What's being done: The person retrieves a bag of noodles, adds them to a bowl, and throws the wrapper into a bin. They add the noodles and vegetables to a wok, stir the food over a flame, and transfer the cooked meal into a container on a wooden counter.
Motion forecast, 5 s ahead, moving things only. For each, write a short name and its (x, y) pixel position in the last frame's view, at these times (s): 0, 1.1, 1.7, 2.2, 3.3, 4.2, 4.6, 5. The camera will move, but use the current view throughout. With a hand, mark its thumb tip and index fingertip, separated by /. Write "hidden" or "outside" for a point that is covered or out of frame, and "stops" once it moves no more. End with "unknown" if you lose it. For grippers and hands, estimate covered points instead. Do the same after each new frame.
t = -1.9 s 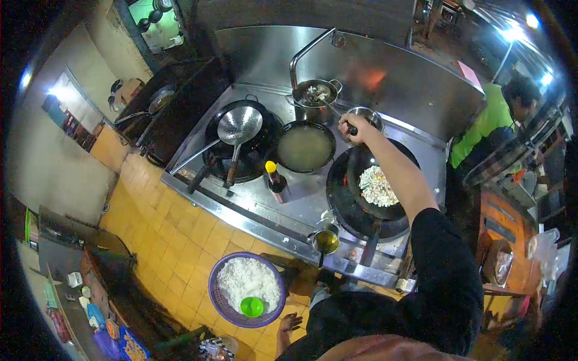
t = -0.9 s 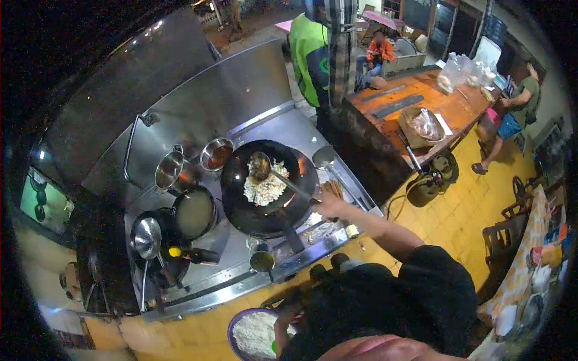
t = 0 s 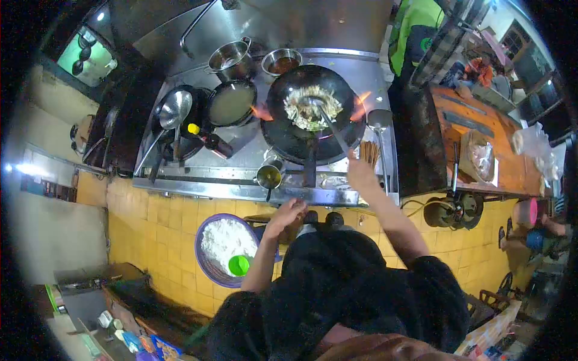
long metal ladle: (332, 129) (341, 148) (335, 124) (242, 91) (279, 73) (339, 137) (336, 127) (330, 119)
black wok with stir-fry: (312, 103) (310, 118) (310, 104) (303, 102) (303, 102) (312, 103) stops
left hand: (305, 202)/(305, 201) (326, 169)/(326, 174) (321, 163)/(322, 166) (274, 212)/(275, 209) (273, 202)/(275, 198) (313, 181)/(310, 182) (318, 181)/(314, 182) (318, 183)/(314, 185)
right hand: (351, 168)/(351, 153) (381, 181)/(376, 163) (363, 162)/(363, 144) (262, 123)/(261, 119) (299, 98)/(298, 103) (364, 168)/(366, 160) (361, 163)/(361, 151) (359, 160)/(361, 145)

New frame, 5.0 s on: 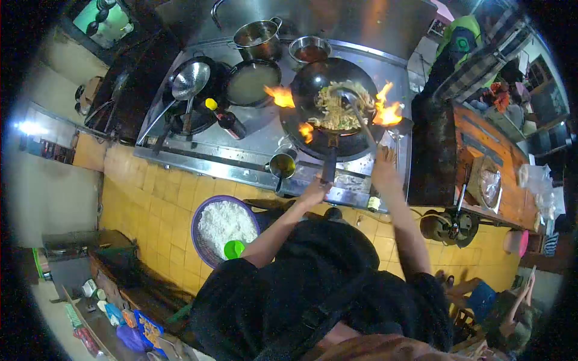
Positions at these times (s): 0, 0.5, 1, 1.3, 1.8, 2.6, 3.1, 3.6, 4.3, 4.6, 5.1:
long metal ladle: (359, 119) (348, 124) (359, 140) (365, 131) (365, 131) (365, 131) (365, 131) (365, 131) (365, 131) (365, 131) (358, 127)
handful of chopped vegetables: hidden hidden hidden hidden hidden outside outside outside (423, 356) (387, 104) hidden
left hand: (334, 181)/(329, 181) (335, 174)/(333, 177) (343, 212)/(340, 210) (353, 271)/(353, 267) (314, 342)/(315, 338) outside/(281, 359) (293, 344)/(294, 340) (289, 320)/(290, 314) (272, 247)/(271, 241) (246, 244)/(246, 241) (280, 217)/(280, 217)
right hand: (381, 166)/(384, 151) (373, 166)/(375, 156) (386, 179)/(379, 178) (391, 309)/(392, 307) outside (171, 360)/(169, 360) outside outside outside (394, 124)/(404, 104) (377, 165)/(378, 162)

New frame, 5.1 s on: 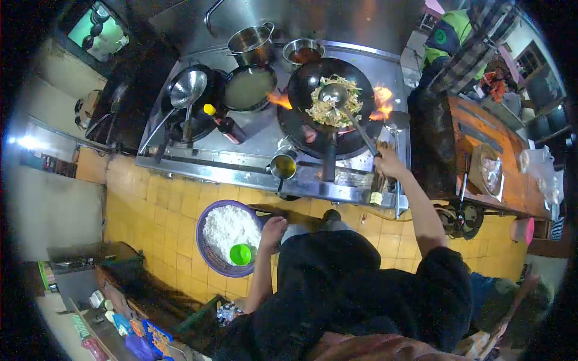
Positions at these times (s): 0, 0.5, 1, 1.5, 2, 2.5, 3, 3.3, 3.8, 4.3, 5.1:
long metal ladle: (355, 125) (360, 119) (365, 141) (357, 151) (365, 143) (353, 122) (348, 126) (341, 129) (356, 140) (374, 127) (349, 127)
black wok with stir-fry: (331, 96) (331, 96) (331, 115) (335, 115) (334, 113) (330, 97) (330, 96) (330, 100) (327, 116) (329, 110) (331, 96)
left hand: (283, 217)/(283, 217) (322, 186)/(319, 184) (355, 157)/(355, 162) (343, 169)/(341, 175) (343, 178)/(341, 181) (339, 162)/(336, 160) (338, 163)/(337, 161) (343, 155)/(343, 161) (357, 186)/(357, 189) (342, 175)/(341, 178) (337, 163)/(335, 157)
right hand: (377, 159)/(377, 156) (392, 157)/(393, 139) (399, 173)/(395, 161) (394, 188)/(391, 178) (394, 182)/(398, 174) (376, 158)/(377, 141) (372, 166)/(373, 155) (372, 166)/(373, 154) (387, 183)/(388, 166) (401, 178)/(404, 159) (371, 164)/(373, 151)

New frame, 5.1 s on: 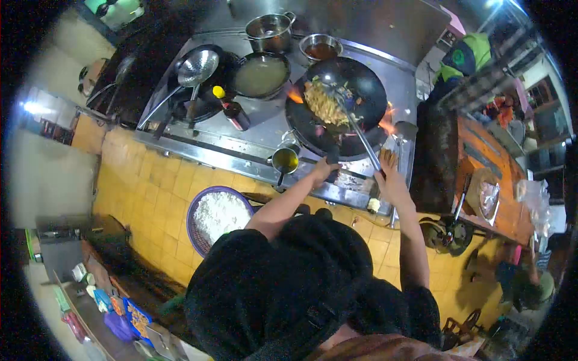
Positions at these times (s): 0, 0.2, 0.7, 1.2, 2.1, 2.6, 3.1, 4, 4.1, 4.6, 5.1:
long metal ladle: (358, 130) (357, 132) (361, 149) (379, 139) (363, 135) (368, 143) (367, 155) (370, 132) (358, 132) (349, 121) (365, 130)
black wok with stir-fry: (343, 97) (340, 98) (340, 111) (339, 114) (342, 97) (339, 121) (340, 113) (344, 97) stops
left hand: (341, 164)/(339, 159) (343, 162)/(342, 162) (348, 171)/(347, 175) (350, 196)/(347, 199) (343, 162)/(340, 160) (365, 163)/(363, 169) (353, 169)/(349, 177) (338, 161)/(330, 158) (337, 164)/(328, 160) (274, 145)/(272, 143) (238, 105)/(224, 107)
right hand: (377, 171)/(380, 159) (370, 173)/(374, 162) (390, 192)/(393, 177) (401, 191)/(407, 175) (376, 169)/(376, 162) (397, 183)/(397, 168) (388, 198)/(392, 182) (369, 170)/(373, 164) (363, 167)/(365, 162) (373, 158)/(375, 148) (386, 155)/(383, 157)

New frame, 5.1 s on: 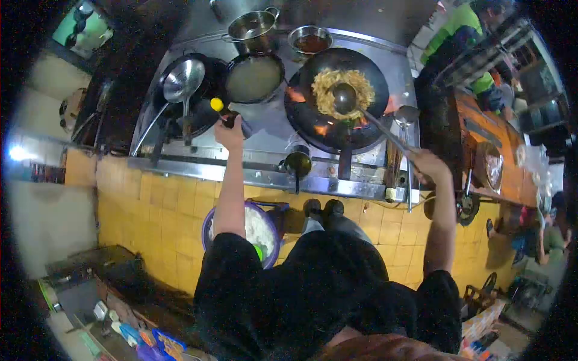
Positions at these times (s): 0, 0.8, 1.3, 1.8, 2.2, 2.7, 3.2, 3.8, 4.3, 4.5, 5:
long metal ladle: (379, 125) (374, 124) (385, 118) (372, 115) (372, 109) (357, 115) (377, 133) (378, 142) (360, 133) stops
black wok with stir-fry: (343, 89) (343, 89) (343, 89) (343, 89) (343, 89) (343, 89) (348, 108) (350, 105) (346, 95) (343, 92) (342, 90)
sauce bottle with yellow cap: (231, 119) (240, 108) (275, 61) (287, 61) (243, 118) (239, 124) (246, 124) stops
left hand: (239, 115)/(223, 118) (248, 96)/(240, 97) (296, 61)/(290, 54) (303, 61)/(296, 56) (246, 102)/(239, 101) (266, 127)/(252, 133) (386, 159)/(384, 164) (361, 171)/(358, 177) (353, 159)/(351, 163) (350, 157)/(343, 158) (480, 208)/(483, 199)
right hand: (404, 149)/(400, 150) (402, 148)/(401, 149) (411, 145)/(412, 145) (400, 150)/(399, 155) (395, 144)/(398, 144) (390, 144)/(392, 147) (426, 167)/(424, 161) (417, 188)/(414, 173) (400, 205)/(401, 191) (434, 237)/(435, 228) (455, 301)/(454, 298)

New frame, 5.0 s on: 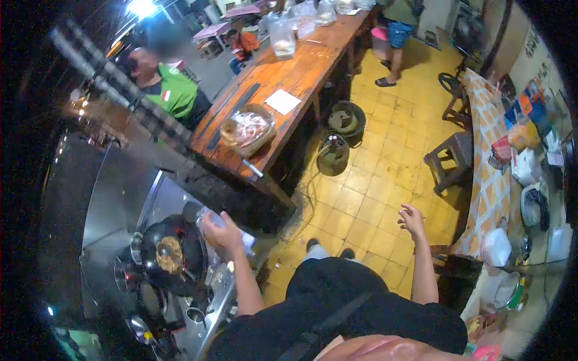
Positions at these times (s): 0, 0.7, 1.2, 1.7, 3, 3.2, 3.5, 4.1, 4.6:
long metal ladle: (185, 269) (185, 269) (185, 269) (185, 269) (185, 269) (185, 269) (185, 269) (179, 262) (185, 256)
clear plastic food container: hidden hidden (498, 243) (495, 243) (294, 77) stops
left hand: (223, 213)/(210, 211) (390, 126)/(388, 121) (456, 141)/(455, 138) (455, 144)/(452, 140) (317, 201)/(310, 206) (283, 244)/(279, 249) (205, 291)/(201, 296) (192, 283)/(196, 283) (194, 273)/(195, 277)
right hand: (400, 209)/(400, 204) (555, 225)/(558, 224) (500, 238)/(499, 243) (496, 241)/(494, 244) (299, 84)/(296, 81) (261, 91)/(257, 88) (214, 230)/(205, 227) (196, 282)/(195, 280) (199, 167)/(197, 158)

